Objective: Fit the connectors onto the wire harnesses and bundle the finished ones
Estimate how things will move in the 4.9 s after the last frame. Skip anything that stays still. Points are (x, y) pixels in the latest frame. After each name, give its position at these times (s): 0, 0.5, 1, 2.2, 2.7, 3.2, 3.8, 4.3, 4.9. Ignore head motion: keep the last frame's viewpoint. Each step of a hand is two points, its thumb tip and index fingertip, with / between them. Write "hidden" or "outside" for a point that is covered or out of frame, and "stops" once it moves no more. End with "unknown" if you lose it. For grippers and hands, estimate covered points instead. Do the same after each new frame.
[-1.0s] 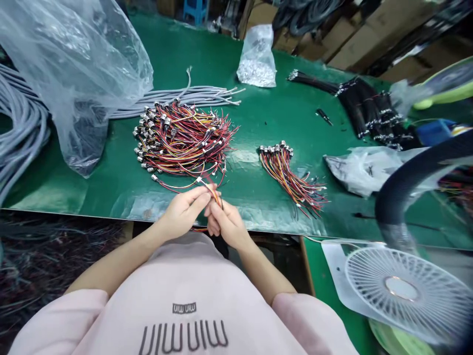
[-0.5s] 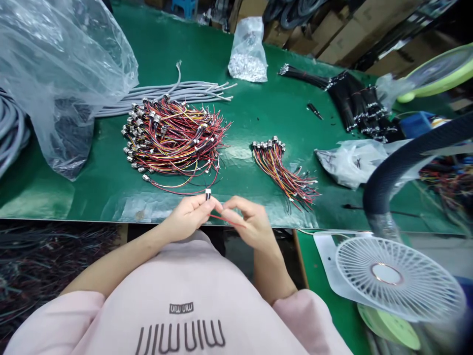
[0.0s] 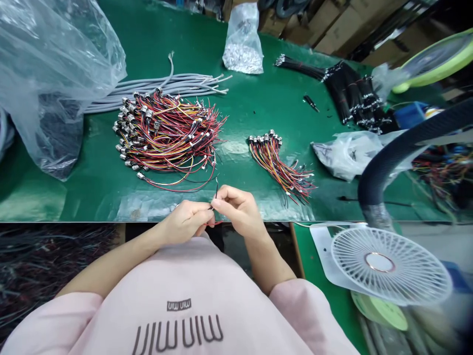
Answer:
red, yellow and black wire harness with metal connector: (212, 208) (210, 207) (208, 209) (217, 201) (213, 217) (213, 216) (215, 217) stops
left hand: (210, 213)/(208, 230) (208, 215)/(210, 225) (213, 215)/(215, 222) (212, 209)/(212, 220) (195, 216)/(200, 213) (201, 224)/(208, 214) (199, 220)/(203, 214) (198, 213)/(202, 212) (197, 217)/(199, 213)

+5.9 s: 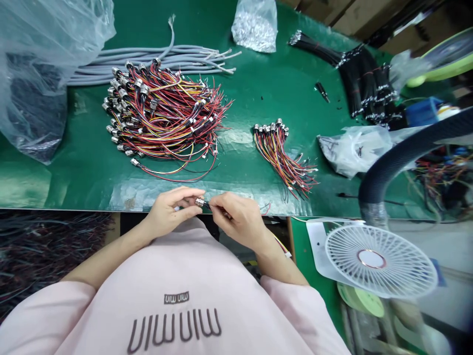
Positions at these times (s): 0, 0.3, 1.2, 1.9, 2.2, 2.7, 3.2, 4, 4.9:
right hand: (213, 206)/(208, 211) (212, 210)/(206, 211) (219, 208)/(215, 210) (218, 212)/(211, 214) (223, 207)/(213, 209) (215, 212)/(211, 213) (219, 207)/(217, 212) (215, 209)/(212, 215) (220, 215)/(216, 221)

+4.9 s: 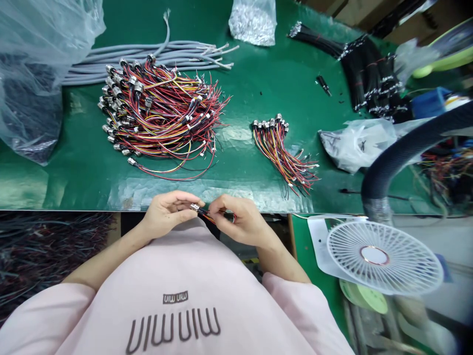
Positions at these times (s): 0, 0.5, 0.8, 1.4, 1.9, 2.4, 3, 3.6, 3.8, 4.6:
red, yellow and black wire harness with metal connector: (213, 215) (212, 216) (212, 215) (211, 212) (211, 211) (209, 208) (208, 204) (342, 151) (331, 127) hidden
left hand: (198, 214)/(199, 202) (196, 214)/(197, 203) (196, 215)/(198, 204) (195, 213)/(200, 202) (196, 211)/(199, 201) (198, 208)/(198, 200) (199, 197)/(192, 204) (175, 184)/(176, 185) (171, 188)/(173, 189) (147, 183)/(149, 174)
right hand: (217, 213)/(213, 220) (216, 215)/(205, 216) (212, 213)/(207, 217) (213, 210)/(207, 214) (209, 210)/(204, 213) (208, 207)/(204, 201) (202, 204)/(202, 213) (334, 153)/(328, 167) (328, 128)/(326, 134) (156, 180)/(154, 178)

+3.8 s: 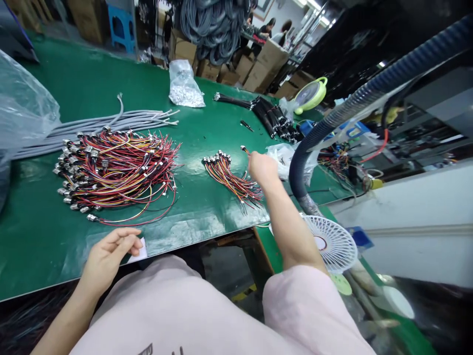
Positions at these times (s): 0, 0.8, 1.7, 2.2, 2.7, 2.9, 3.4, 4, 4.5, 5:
red, yellow and black wire harness with metal connector: (129, 221) (128, 219) (103, 229) (138, 231) (156, 230) (154, 232) (154, 234) (171, 223) (153, 236) (159, 233)
left hand: (135, 234)/(138, 234) (110, 235)/(112, 226) (114, 252)/(126, 237) (141, 228)/(142, 237) (163, 230)/(159, 240) (162, 237)/(155, 244) (161, 238)/(159, 252) (153, 241)/(147, 254) (152, 240)/(156, 235) (154, 237)/(160, 226)
right hand: (249, 159)/(251, 163) (119, 230)/(118, 228) (128, 212)/(125, 217) (149, 226)/(142, 224) (159, 229)/(157, 228) (158, 229)/(158, 230) (161, 227)/(161, 227) (214, 200)/(215, 196) (160, 240)/(153, 233) (161, 233)/(159, 238)

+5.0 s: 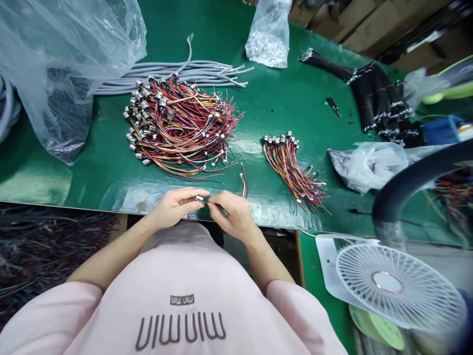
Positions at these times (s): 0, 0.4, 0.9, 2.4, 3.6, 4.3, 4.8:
red, yellow and black wire harness with metal connector: (214, 203) (210, 197) (209, 200) (224, 206) (209, 199) stops
left hand: (203, 204)/(209, 195) (201, 197)/(204, 190) (201, 197)/(202, 194) (197, 190)/(198, 188) (203, 190)/(201, 194) (203, 186)/(197, 198) (203, 185)/(196, 198)
right hand: (211, 203)/(208, 207) (220, 201)/(216, 202) (215, 203)/(212, 205) (256, 211)/(251, 212) (214, 203)/(212, 205) (209, 203)/(205, 207) (209, 198)/(208, 206)

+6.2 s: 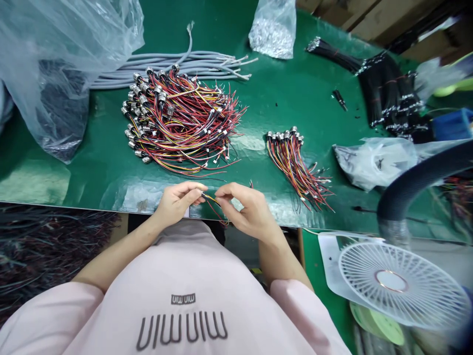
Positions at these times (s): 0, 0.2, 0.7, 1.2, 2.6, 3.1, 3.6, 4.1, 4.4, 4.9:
red, yellow and black wire harness with metal connector: (214, 201) (214, 201) (214, 201) (214, 201) (212, 197) (211, 197) (212, 200) (213, 197) (208, 195) (260, 188)
left hand: (203, 188)/(206, 190) (204, 189)/(206, 191) (205, 192)/(207, 192) (202, 192)/(208, 191) (202, 190)/(205, 188) (201, 189)/(205, 187) (193, 185)/(197, 182) (186, 171)/(190, 169) (192, 166)/(196, 164) (209, 197)/(212, 191)
right hand: (221, 199)/(217, 201) (219, 199)/(215, 203) (221, 197)/(213, 203) (223, 203)/(217, 206) (215, 196)/(212, 200) (214, 195)/(211, 201) (232, 184)/(229, 181) (237, 209)/(233, 213) (216, 234)/(206, 226) (329, 169)/(321, 158)

